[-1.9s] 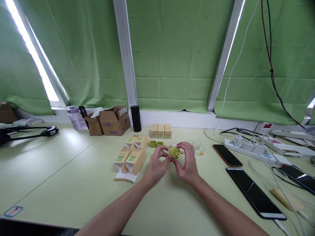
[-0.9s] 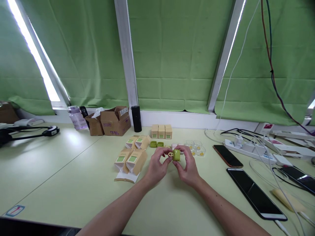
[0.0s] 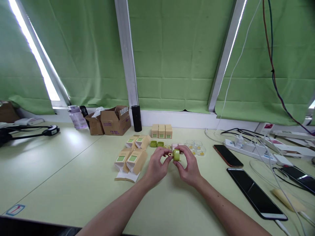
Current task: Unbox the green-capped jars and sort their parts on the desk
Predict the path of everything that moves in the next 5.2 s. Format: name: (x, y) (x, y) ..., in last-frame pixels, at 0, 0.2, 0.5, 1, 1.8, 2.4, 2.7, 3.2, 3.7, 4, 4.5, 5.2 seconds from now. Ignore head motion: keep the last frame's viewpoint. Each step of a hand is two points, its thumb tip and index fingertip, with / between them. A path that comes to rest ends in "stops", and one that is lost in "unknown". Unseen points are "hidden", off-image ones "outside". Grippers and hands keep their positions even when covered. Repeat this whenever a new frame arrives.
left hand: (171, 156)/(172, 155) (170, 156)/(171, 156) (170, 157)/(171, 158) (171, 158)/(170, 159) (171, 158)/(170, 147) (173, 159)/(174, 148) (172, 158)/(173, 148) (173, 160)/(175, 151) (172, 160)/(176, 152) (172, 159)/(176, 151) (171, 159)/(174, 149) (169, 156)/(172, 148)
right hand: (176, 161)/(175, 150) (175, 161)/(174, 151) (175, 162)/(174, 151) (175, 162)/(174, 151) (176, 157)/(175, 144) (179, 160)/(175, 148) (179, 160)/(174, 151) (179, 156)/(174, 155) (179, 156)/(175, 157) (179, 156)/(176, 159) stops

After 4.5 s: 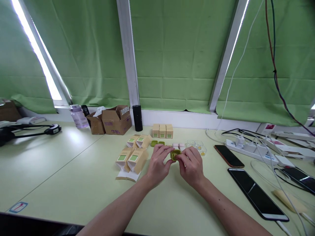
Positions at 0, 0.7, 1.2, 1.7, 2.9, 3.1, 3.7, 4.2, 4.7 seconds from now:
green jar lid: (175, 155) (173, 152) (163, 147) (158, 142) (162, 142) (163, 142) (157, 136) (156, 144) (154, 150)
small yellow ring handle: (175, 155) (174, 154) (179, 152) hidden hidden hidden (169, 150) stops
left hand: (172, 158)/(175, 149) (170, 156)/(173, 147) (164, 150)/(163, 140) (160, 145)/(156, 139) (161, 142)/(162, 147) (160, 142)/(163, 147) (158, 140)/(157, 143) (152, 148)/(152, 153) (151, 151)/(151, 154)
right hand: (180, 156)/(177, 160) (179, 157)/(176, 160) (182, 152)/(179, 153) (171, 149)/(169, 151) (173, 164)/(171, 164) stops

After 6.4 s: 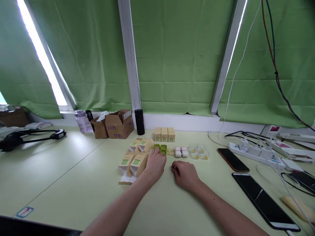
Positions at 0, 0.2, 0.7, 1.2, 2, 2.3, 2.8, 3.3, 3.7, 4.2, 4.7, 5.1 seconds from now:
small tan box with green label: (171, 135) (171, 135) (171, 135) (171, 135) (172, 136) (175, 148) (175, 166) (175, 166) (177, 166) (177, 165) (176, 164) (176, 157)
left hand: (162, 161)/(163, 162) (168, 165)/(167, 169) (168, 165)/(170, 166) (166, 171)/(168, 172) (167, 165)/(169, 167) (165, 156)/(169, 154) (166, 159)/(171, 155) (166, 162)/(173, 159) (167, 162)/(171, 161) (172, 169)/(174, 152) (175, 170)/(175, 156) (177, 165)/(173, 152)
right hand: (175, 169)/(173, 170) (175, 169)/(174, 171) (183, 149)/(180, 149) (177, 138)/(173, 132) (176, 138)/(175, 133) (177, 146)/(180, 137) (180, 173)/(179, 155) (181, 172)/(179, 160) (185, 169)/(183, 161) (187, 161)/(185, 158) (189, 157)/(187, 154) (187, 157)/(187, 151)

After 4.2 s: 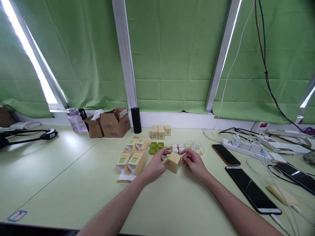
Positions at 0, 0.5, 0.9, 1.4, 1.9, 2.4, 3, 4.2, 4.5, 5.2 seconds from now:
small tan box with green label: (174, 162) (173, 161) (173, 155) (175, 156) (174, 155) (175, 156) (175, 156) (173, 155) (173, 155) (176, 158)
left hand: (169, 166)/(171, 149) (172, 166)/(172, 153) (174, 161)/(170, 149) (176, 162)/(176, 152) (173, 160)/(177, 157) (173, 161)/(175, 151) (172, 162)/(172, 149) (170, 161)/(172, 146) (169, 162)/(172, 146) (175, 162)/(180, 151)
right hand: (183, 157)/(182, 154) (185, 154)/(183, 151) (184, 154)/(183, 148) (180, 160)/(182, 149) (181, 163)/(184, 150) (182, 159)/(184, 148) (188, 156)/(185, 148) (184, 160)/(179, 155) (180, 162)/(177, 155) (180, 156)/(181, 159)

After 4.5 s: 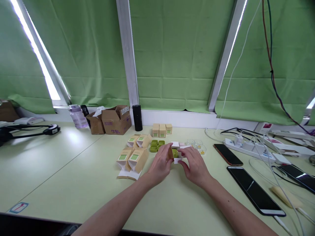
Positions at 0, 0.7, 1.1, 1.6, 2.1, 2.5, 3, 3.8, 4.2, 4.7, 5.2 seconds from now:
small tan box with green label: (174, 153) (177, 155) (174, 153) (175, 151) (173, 149) (169, 145) (164, 143) (165, 145) (167, 148) (170, 147) (171, 143)
clear jar with green cap: (175, 153) (178, 153) (180, 153) (184, 161) (184, 162) (181, 166) (180, 161) (179, 164) stops
left hand: (170, 159)/(173, 144) (175, 160)/(181, 148) (172, 157)/(176, 144) (171, 157)/(177, 145) (166, 153)/(173, 142) (165, 151)/(167, 138) (164, 145)/(159, 135) (159, 143)/(163, 140) (162, 145)/(167, 142) (163, 143)/(166, 139) (170, 150)/(168, 139)
right hand: (181, 160)/(177, 153) (181, 154)/(182, 157) (187, 150)/(186, 152) (186, 152)/(188, 157) (182, 153)/(185, 158) (186, 165)/(185, 168) (182, 152)/(181, 154) (179, 159)/(177, 161) (180, 156)/(176, 153) (173, 148)/(171, 148) (175, 143)/(173, 145)

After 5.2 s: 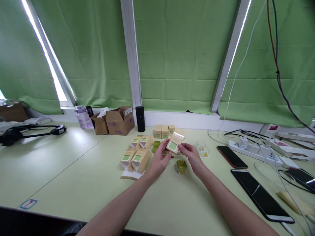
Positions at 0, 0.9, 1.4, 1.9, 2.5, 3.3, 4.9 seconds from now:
left hand: (174, 151)/(171, 140) (174, 152)/(172, 141) (173, 153)/(171, 142) (173, 154)/(171, 143) (176, 153)/(171, 144) (171, 150)/(171, 147) (180, 162)/(170, 140)

